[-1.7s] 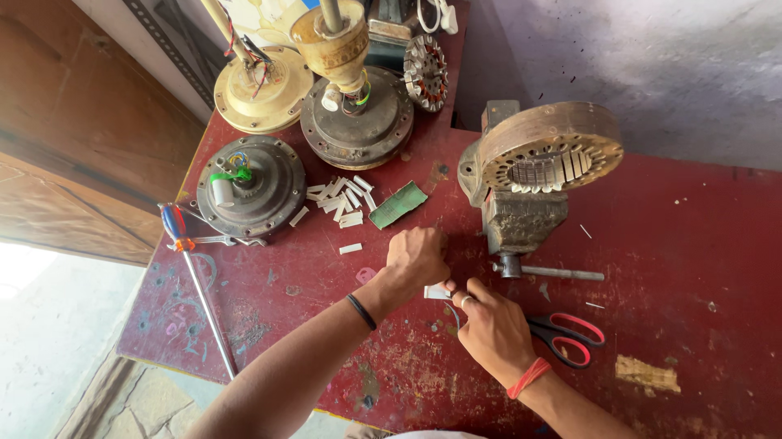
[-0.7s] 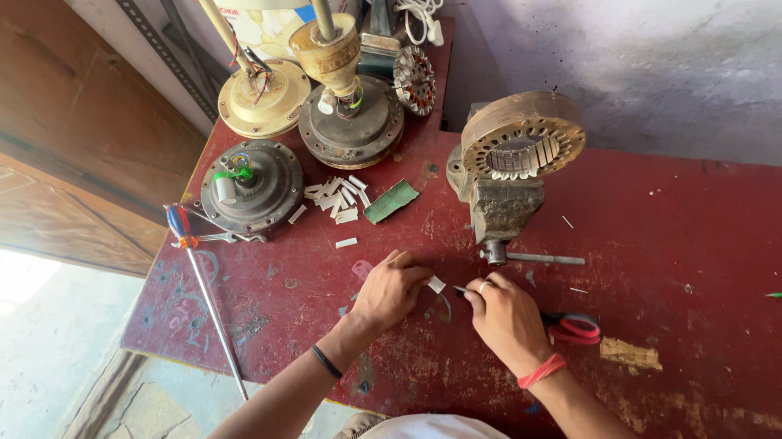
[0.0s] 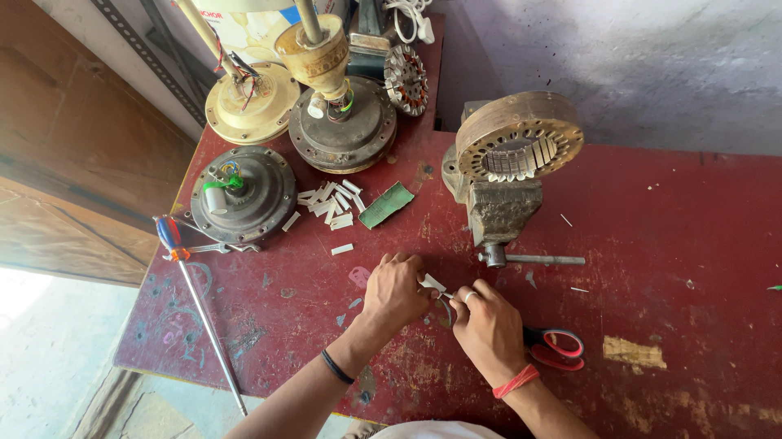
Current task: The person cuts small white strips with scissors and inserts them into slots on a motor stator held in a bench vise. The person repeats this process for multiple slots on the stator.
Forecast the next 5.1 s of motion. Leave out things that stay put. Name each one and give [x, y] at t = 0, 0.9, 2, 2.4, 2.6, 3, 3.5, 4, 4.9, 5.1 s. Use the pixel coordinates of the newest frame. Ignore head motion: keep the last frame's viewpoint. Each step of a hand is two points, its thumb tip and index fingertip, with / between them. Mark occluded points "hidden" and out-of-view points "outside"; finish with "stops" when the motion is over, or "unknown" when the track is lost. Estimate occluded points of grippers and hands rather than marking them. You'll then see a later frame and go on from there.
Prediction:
scissors with red and black handles: [527, 335] [526, 337] [518, 298] [523, 312] [554, 328] [577, 358] [535, 352] [526, 336] [516, 313] [513, 308]
left hand: [433, 293]/[418, 278] [439, 298]/[429, 254] [428, 302]/[438, 279] [433, 306]/[435, 277] [428, 296]/[426, 275] [417, 279]/[426, 274] [427, 299]/[429, 278] [427, 293]/[422, 272] [418, 286]/[425, 273] [418, 284]/[428, 275]
right hand: [457, 304]/[460, 304] [462, 299]/[467, 298] [463, 306]/[452, 285] [474, 313]/[458, 296] [498, 322]/[482, 306] [515, 337]/[505, 323] [473, 313]/[463, 297] [462, 305]/[456, 295] [458, 300]/[445, 276] [461, 300]/[445, 276]

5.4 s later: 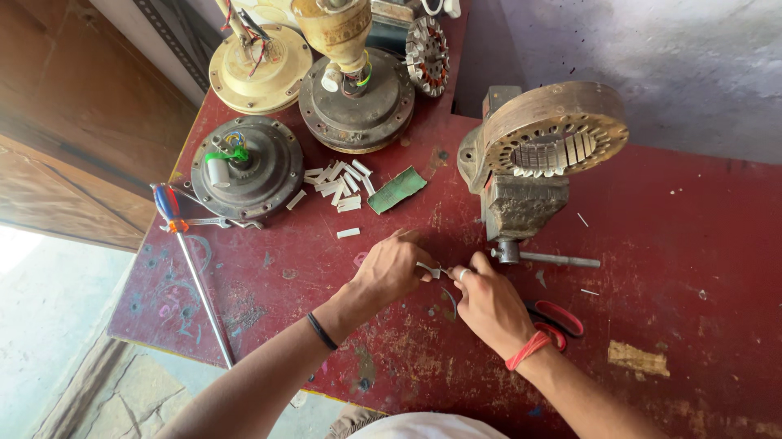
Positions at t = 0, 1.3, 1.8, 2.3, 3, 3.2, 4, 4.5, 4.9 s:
scissors with red and black handles: [528, 311] [545, 332] [535, 337] [538, 334] [539, 341] [545, 345] [533, 337] [527, 325] [528, 325]
small white insulation strip: [429, 270] [439, 285] [402, 222] [395, 244] [444, 269] [440, 273] [438, 278] [441, 278] [448, 286]
curved green paper piece: [397, 190] [397, 190] [397, 190] [401, 212] [398, 218] stops
left hand: [427, 279]/[436, 270] [426, 296]/[435, 282] [430, 292]/[432, 257] [423, 270]/[404, 236] [443, 268]/[452, 255] [436, 259]/[440, 251] [427, 273]/[427, 269] [449, 269]/[428, 262] [450, 264]/[436, 254]
right hand: [468, 289]/[456, 276] [475, 297]/[475, 289] [463, 293]/[466, 286] [466, 291]/[468, 286] [467, 294]/[469, 285] [474, 290]/[478, 282] [459, 296]/[463, 285] [461, 291]/[462, 289] [461, 301]/[458, 291]

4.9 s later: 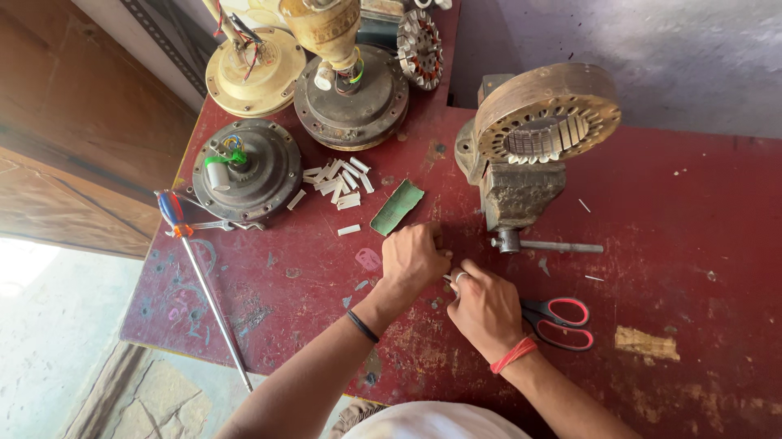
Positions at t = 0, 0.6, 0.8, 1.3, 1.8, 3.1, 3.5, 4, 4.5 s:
scissors with red and black handles: [527, 312] [594, 345] [588, 346] [586, 339] stops
small white insulation strip: [447, 277] [437, 268] [442, 271] [445, 287] [453, 290] [521, 266] [510, 260] [512, 263] [562, 166]
left hand: [449, 256]/[435, 246] [430, 275]/[434, 260] [432, 275]/[429, 266] [446, 290]/[449, 273] [454, 295]/[455, 276] [500, 269]/[507, 259] [493, 260]/[496, 252] [496, 259]/[502, 250] [460, 219]/[447, 223]
right hand: [461, 292]/[458, 282] [528, 312]/[536, 301] [501, 300]/[506, 287] [456, 297]/[456, 287] [463, 298]/[459, 290] [514, 274]/[522, 247] [518, 270]/[521, 257] [506, 274]/[510, 256] [564, 177]/[570, 172]

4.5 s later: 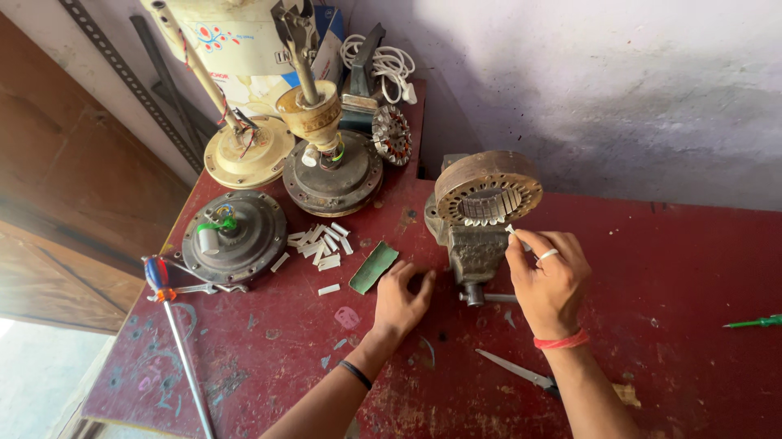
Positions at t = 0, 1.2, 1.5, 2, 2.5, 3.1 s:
right hand: [514, 237]/[519, 233] [508, 229]/[512, 226] [508, 227]/[512, 226] [508, 222]/[515, 222] [506, 222]/[511, 216] [512, 231]/[520, 223]

